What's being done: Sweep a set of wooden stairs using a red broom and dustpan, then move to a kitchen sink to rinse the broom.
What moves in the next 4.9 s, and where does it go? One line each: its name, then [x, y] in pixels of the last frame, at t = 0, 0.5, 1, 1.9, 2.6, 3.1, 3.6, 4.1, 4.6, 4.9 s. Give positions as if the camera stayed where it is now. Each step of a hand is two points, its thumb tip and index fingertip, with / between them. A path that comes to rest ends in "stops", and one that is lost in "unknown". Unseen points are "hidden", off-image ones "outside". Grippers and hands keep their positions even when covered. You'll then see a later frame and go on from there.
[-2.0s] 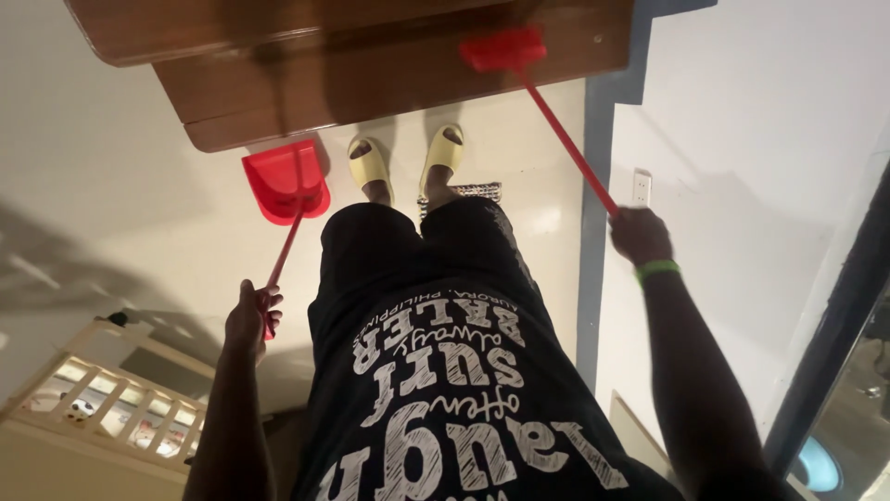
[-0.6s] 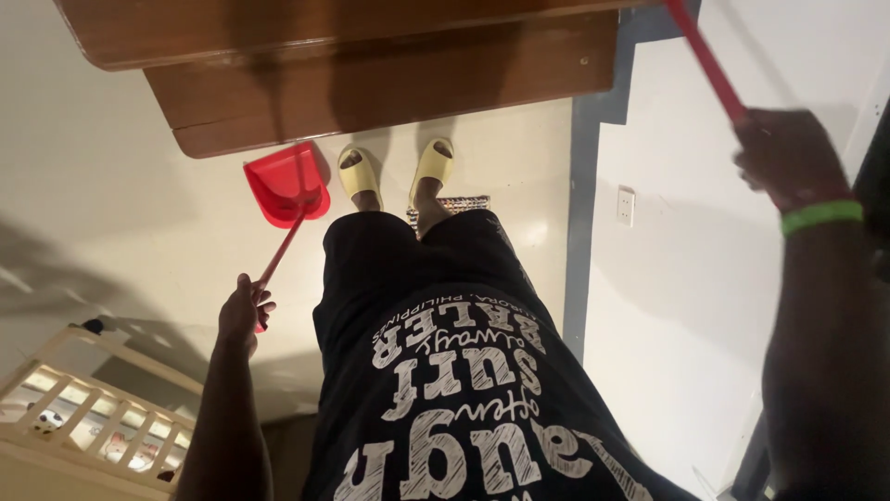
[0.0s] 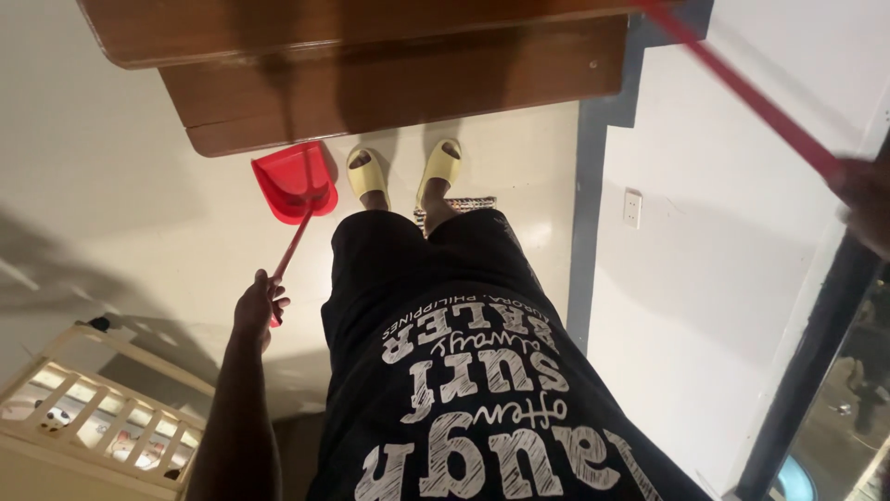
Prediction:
red broom: [723, 72] [597, 152] [537, 46] [506, 82] [450, 124] [622, 217] [627, 108] [662, 136] [642, 141] [642, 184]
red long-handled dustpan: [296, 186] [290, 187] [288, 185] [290, 184] [306, 181] [326, 183] [338, 183] [342, 192] [336, 190] [317, 194]
left hand: [259, 272]/[283, 284] [252, 275]/[276, 286] [251, 272]/[275, 283] [253, 271]/[276, 284] [252, 280]/[271, 293] [267, 271]/[282, 285] [262, 297]/[283, 306] [274, 295]/[293, 305] [265, 318]/[287, 322] [260, 307]/[282, 309]
right hand: [766, 155]/[758, 150] [785, 214]/[785, 198] [630, 142]/[622, 134] [632, 205]/[629, 182] [549, 222]/[542, 198] [703, 303]/[702, 299] [677, 196]/[673, 189] [720, 235]/[717, 227] [687, 232]/[685, 228] [720, 256]/[717, 261]

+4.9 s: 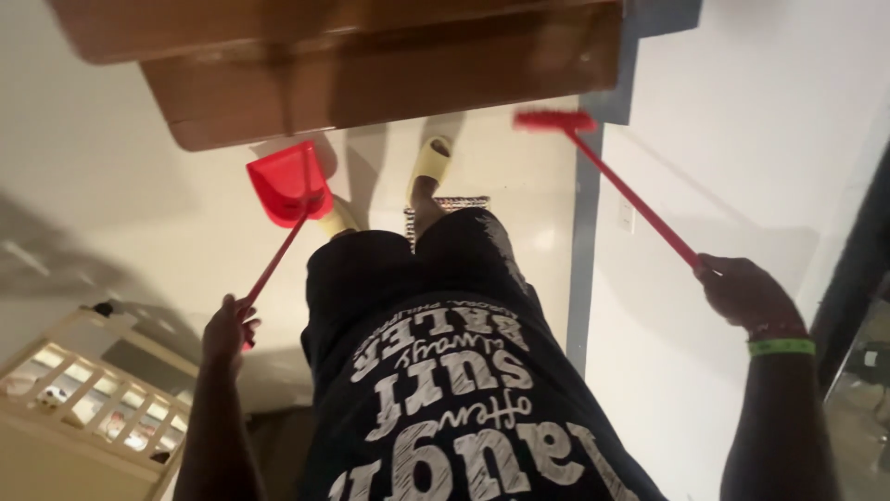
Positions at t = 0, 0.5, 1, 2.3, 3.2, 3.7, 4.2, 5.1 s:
red broom: [619, 184] [402, 114] [300, 192] [3, 235] outside outside outside outside
red long-handled dustpan: [291, 188] [246, 227] [191, 282] [226, 281] hidden hidden hidden hidden
left hand: [226, 298]/[251, 302] [203, 340]/[225, 340] [204, 368]/[226, 366] [284, 360]/[299, 361] outside outside outside outside
right hand: [698, 264]/[699, 271] [442, 213]/[445, 202] [377, 272]/[386, 254] [77, 235]/[112, 237] outside outside outside outside

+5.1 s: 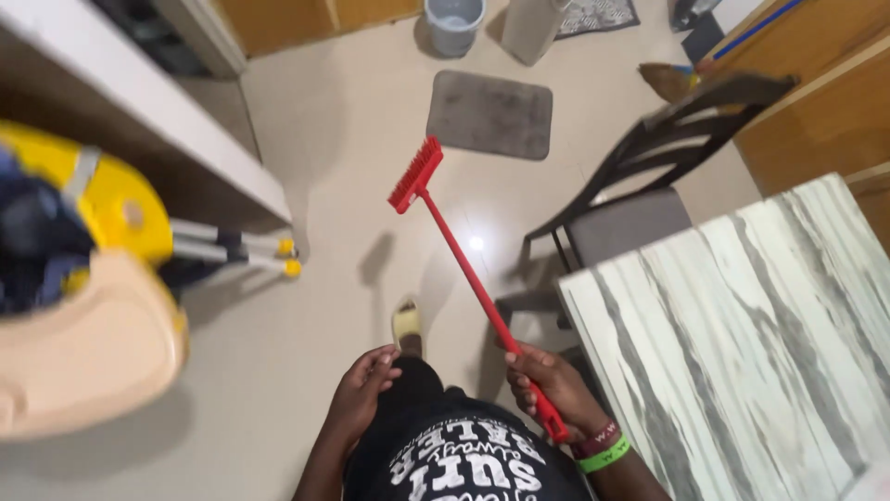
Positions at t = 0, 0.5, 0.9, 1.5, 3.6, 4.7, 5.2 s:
red broom: [463, 262] [467, 56] outside outside outside outside outside
left hand: [383, 361]/[392, 353] [485, 101]/[483, 121] outside outside outside outside outside
right hand: [513, 357]/[498, 350] [493, 123]/[479, 132] outside outside unknown

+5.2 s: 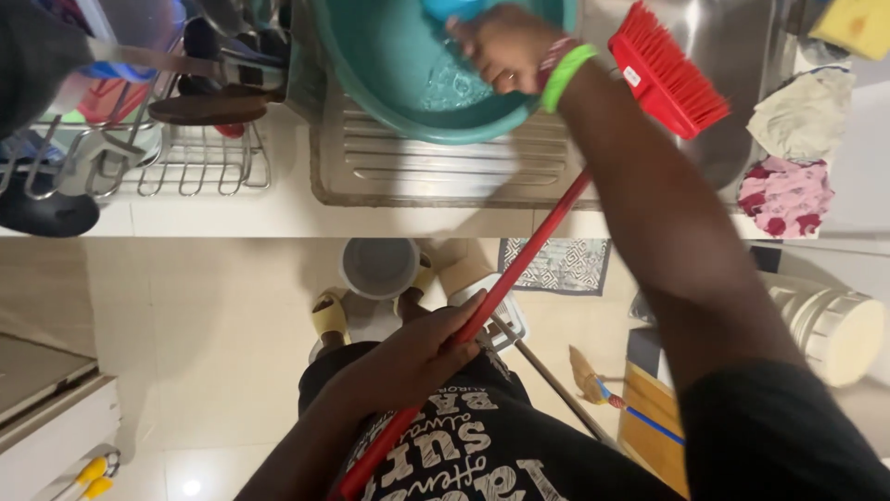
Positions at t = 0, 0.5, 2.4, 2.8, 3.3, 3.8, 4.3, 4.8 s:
red broom: [540, 237] [545, 230] [558, 249] [550, 233] [563, 206] [550, 231] [556, 232] [566, 232]
left hand: [474, 354]/[486, 296] [465, 353]/[476, 293] [486, 315]/[507, 323] [467, 316]/[470, 341] [464, 312]/[496, 316] [473, 316]/[502, 314] [477, 321]/[503, 327] [474, 325]/[502, 322]

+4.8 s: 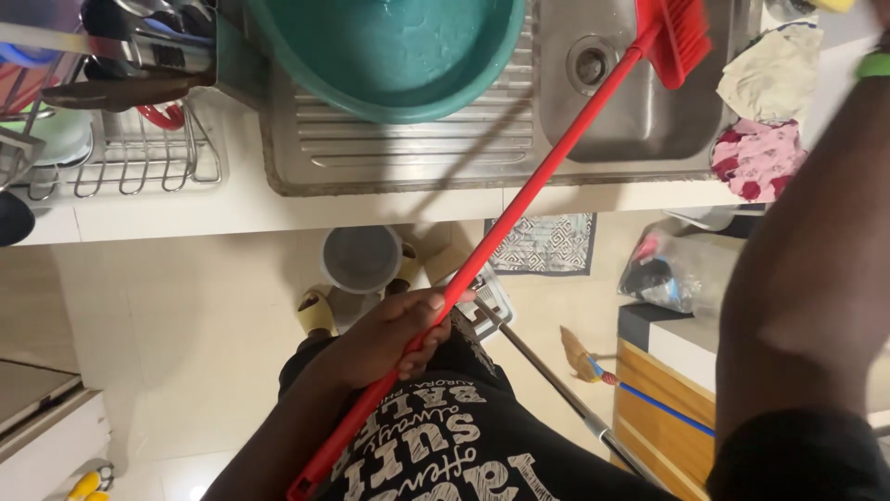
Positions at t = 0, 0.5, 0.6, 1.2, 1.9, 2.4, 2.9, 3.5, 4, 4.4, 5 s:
red broom: [526, 196] [532, 194] [531, 188] [630, 230] [653, 254] [568, 225] [273, 409] outside outside outside outside
left hand: [435, 299]/[468, 295] [436, 305]/[471, 299] [437, 309]/[461, 313] [522, 365]/[518, 296] outside outside/[350, 500] outside outside outside outside outside

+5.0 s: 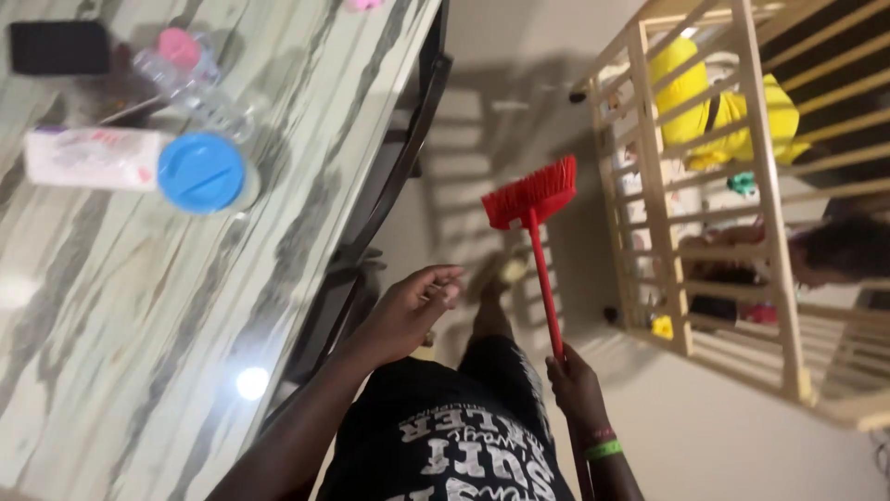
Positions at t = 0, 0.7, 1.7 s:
red broom: [544, 278] outside outside
left hand: [453, 298]/[459, 276] [575, 9]/[565, 19] outside
right hand: [548, 358]/[550, 343] [611, 7]/outside outside

